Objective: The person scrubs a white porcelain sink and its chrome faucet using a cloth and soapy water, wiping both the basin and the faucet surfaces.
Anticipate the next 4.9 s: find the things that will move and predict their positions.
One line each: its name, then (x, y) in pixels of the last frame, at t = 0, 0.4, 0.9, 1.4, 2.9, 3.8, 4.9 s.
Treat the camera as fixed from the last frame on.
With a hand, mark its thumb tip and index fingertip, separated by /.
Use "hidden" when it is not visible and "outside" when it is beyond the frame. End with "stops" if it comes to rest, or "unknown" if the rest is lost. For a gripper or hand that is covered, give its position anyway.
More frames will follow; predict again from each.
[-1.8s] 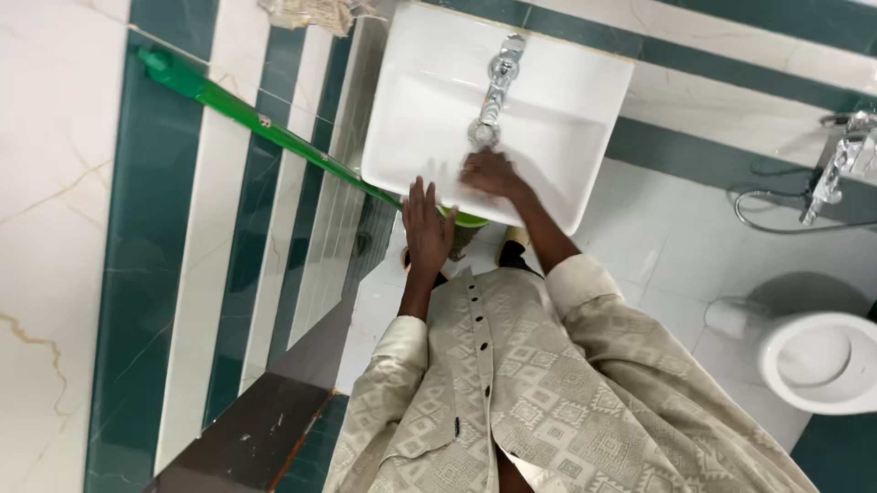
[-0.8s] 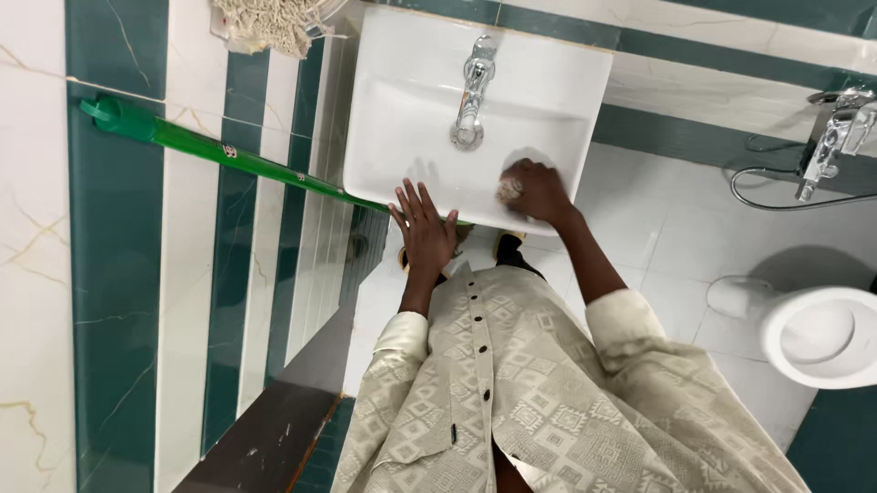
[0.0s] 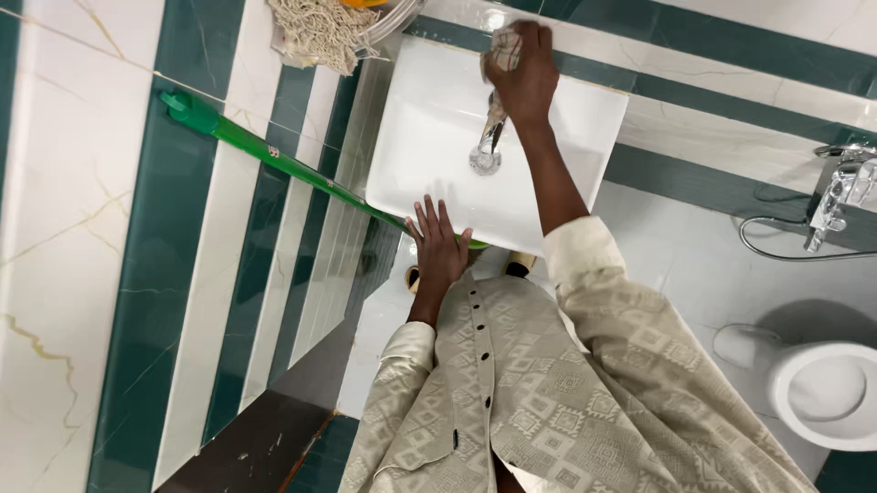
checked beige cleaning cloth: (503, 52) (513, 93) (541, 95) (524, 112) (553, 150) (502, 111) (500, 93)
right hand: (487, 56)/(515, 26) (498, 105)/(536, 73) (542, 97)/(553, 88) (511, 109)/(533, 94) (554, 134)/(566, 141) (512, 112)/(511, 84) (502, 72)/(519, 55)

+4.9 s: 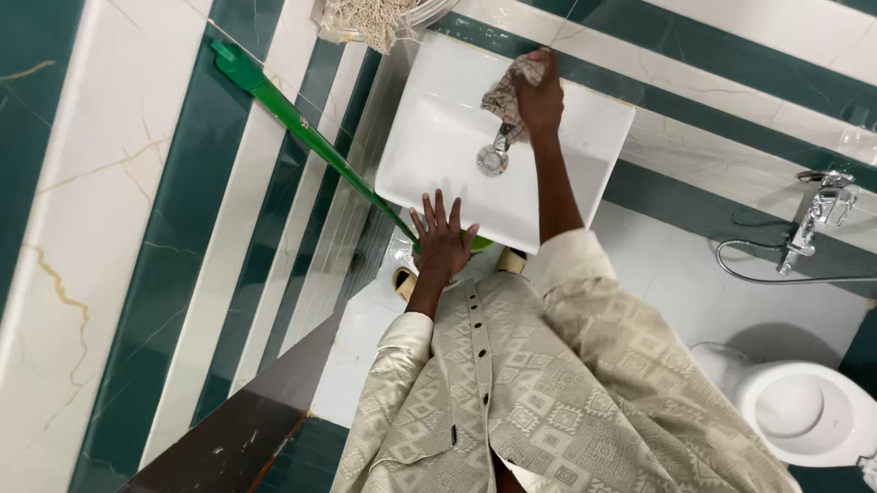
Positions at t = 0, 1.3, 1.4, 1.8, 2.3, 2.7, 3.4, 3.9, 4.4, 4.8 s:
checked beige cleaning cloth: (510, 93) (488, 155) (491, 149) (485, 132) (557, 109) (546, 77) (487, 144) (488, 147) (496, 136) (526, 138)
right hand: (514, 73)/(531, 58) (499, 129)/(493, 125) (506, 116)/(497, 114) (502, 117)/(518, 115) (565, 108)/(580, 104) (557, 78)/(558, 59) (519, 129)/(522, 116) (504, 125)/(517, 108) (527, 117)/(525, 109) (553, 119)/(574, 101)

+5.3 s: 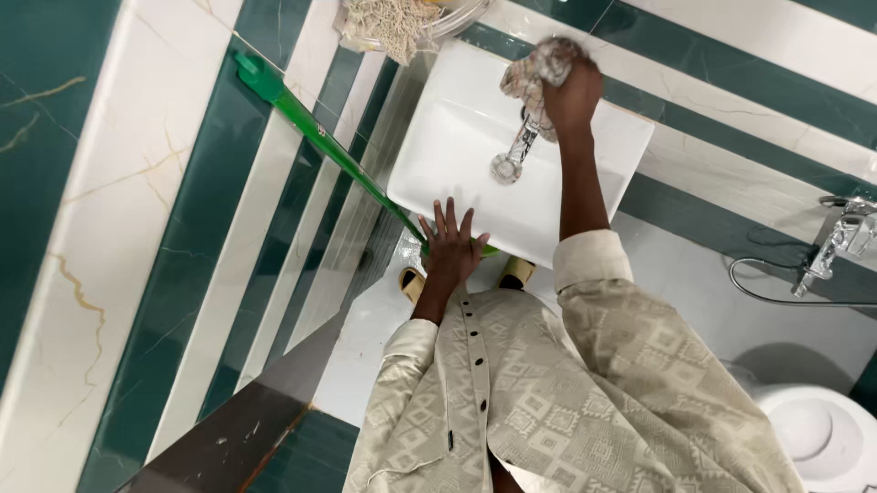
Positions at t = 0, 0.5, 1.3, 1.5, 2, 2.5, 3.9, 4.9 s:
checked beige cleaning cloth: (533, 78) (531, 107) (553, 117) (556, 113) (537, 152) (542, 142) (540, 142) (531, 183)
right hand: (545, 69)/(559, 53) (525, 103)/(538, 92) (562, 96)/(559, 76) (581, 64)/(555, 57) (549, 125)/(561, 98) (555, 95)/(548, 80) (552, 130)/(556, 111) (542, 162)/(551, 135)

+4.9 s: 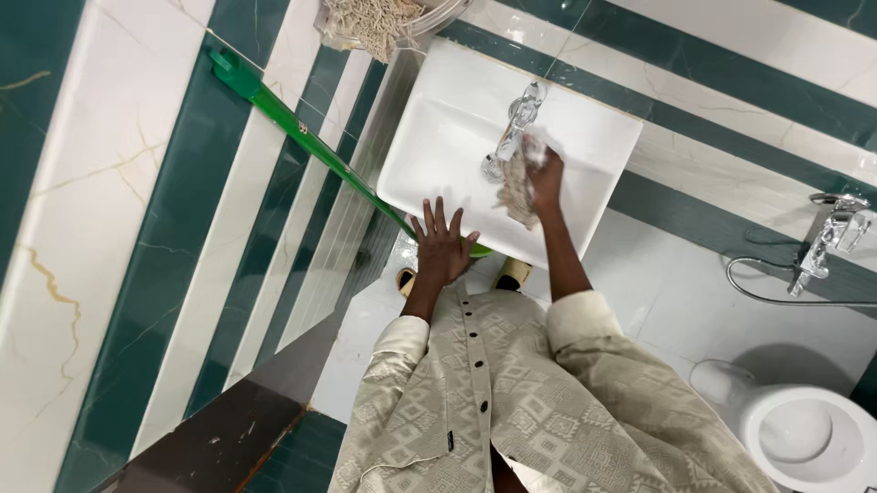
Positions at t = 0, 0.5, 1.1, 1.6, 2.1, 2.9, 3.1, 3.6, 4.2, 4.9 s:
checked beige cleaning cloth: (518, 182) (546, 94) (545, 125) (551, 95) (549, 100) (538, 135) (570, 157) (555, 130) (555, 133) (614, 150)
right hand: (528, 161)/(536, 135) (548, 110)/(557, 70) (550, 71)/(536, 66) (552, 98)/(545, 91) (555, 106)/(560, 88) (536, 136)/(551, 137) (586, 158)/(588, 143) (571, 112)/(594, 96) (558, 134)/(567, 116) (623, 150)/(640, 134)

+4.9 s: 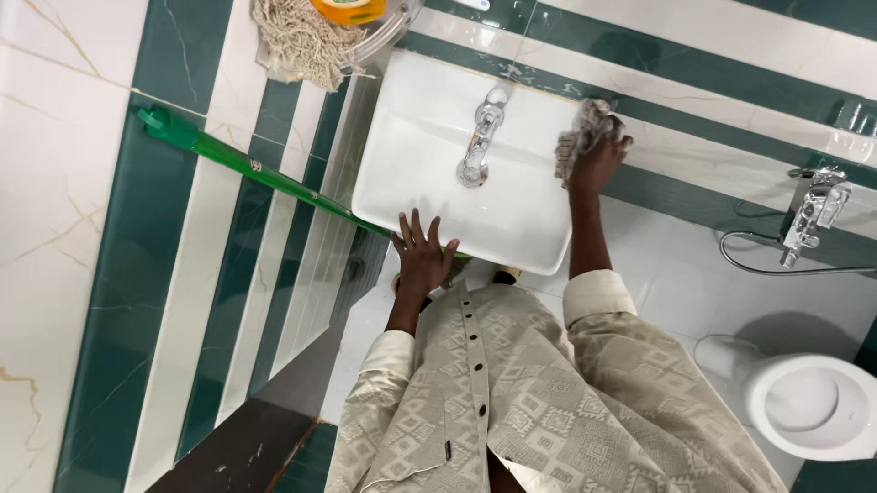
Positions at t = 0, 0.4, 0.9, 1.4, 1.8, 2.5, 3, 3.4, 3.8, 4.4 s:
checked beige cleaning cloth: (581, 137) (551, 168) (530, 180) (450, 204) (459, 215) (409, 160) (409, 177) (418, 197) (446, 187) (439, 175)
green-handled mop: (270, 177) (270, 177) (270, 177) (270, 177) (270, 177) (270, 177) (270, 177) (270, 177) (291, 172) (279, 188)
left hand: (455, 240)/(433, 217) (456, 241)/(433, 219) (454, 239)/(431, 215) (454, 240)/(432, 218) (457, 242)/(435, 216) (461, 242)/(441, 214) (466, 244)/(445, 216) (462, 262)/(440, 230) (374, 202)/(341, 213) (356, 213)/(348, 216)
right hand: (591, 136)/(604, 118) (558, 176)/(564, 160) (540, 190)/(536, 177) (460, 208)/(458, 199) (477, 224)/(471, 215) (419, 155)/(421, 131) (418, 172)/(415, 143) (419, 209)/(406, 190) (443, 200)/(441, 187) (444, 174)/(449, 151)

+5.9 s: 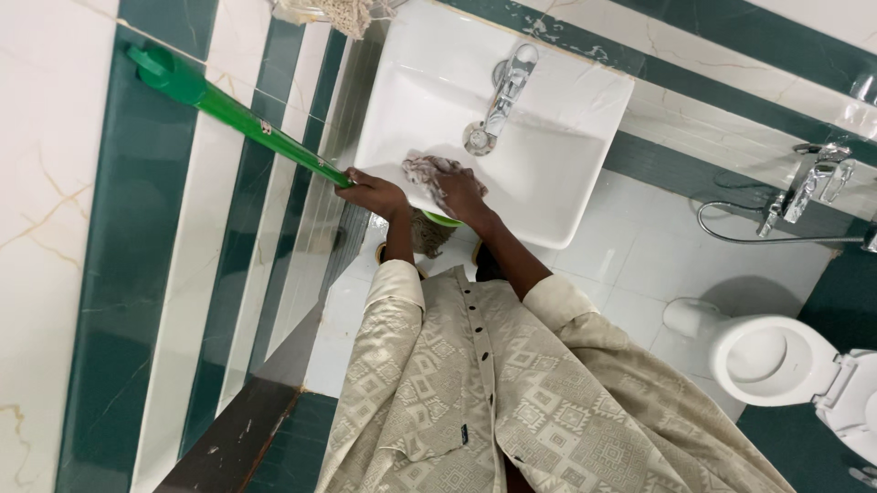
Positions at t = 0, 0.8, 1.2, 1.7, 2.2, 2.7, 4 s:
checked beige cleaning cloth: (429, 174) (525, 182) (505, 165) (437, 153) (392, 127) (468, 51) (452, 129)
right hand: (439, 190)/(441, 181) (539, 214)/(540, 206) (523, 174)/(523, 154) (443, 157)/(453, 133) (394, 143)/(408, 99) (451, 52)/(482, 29) (453, 137)/(452, 112)

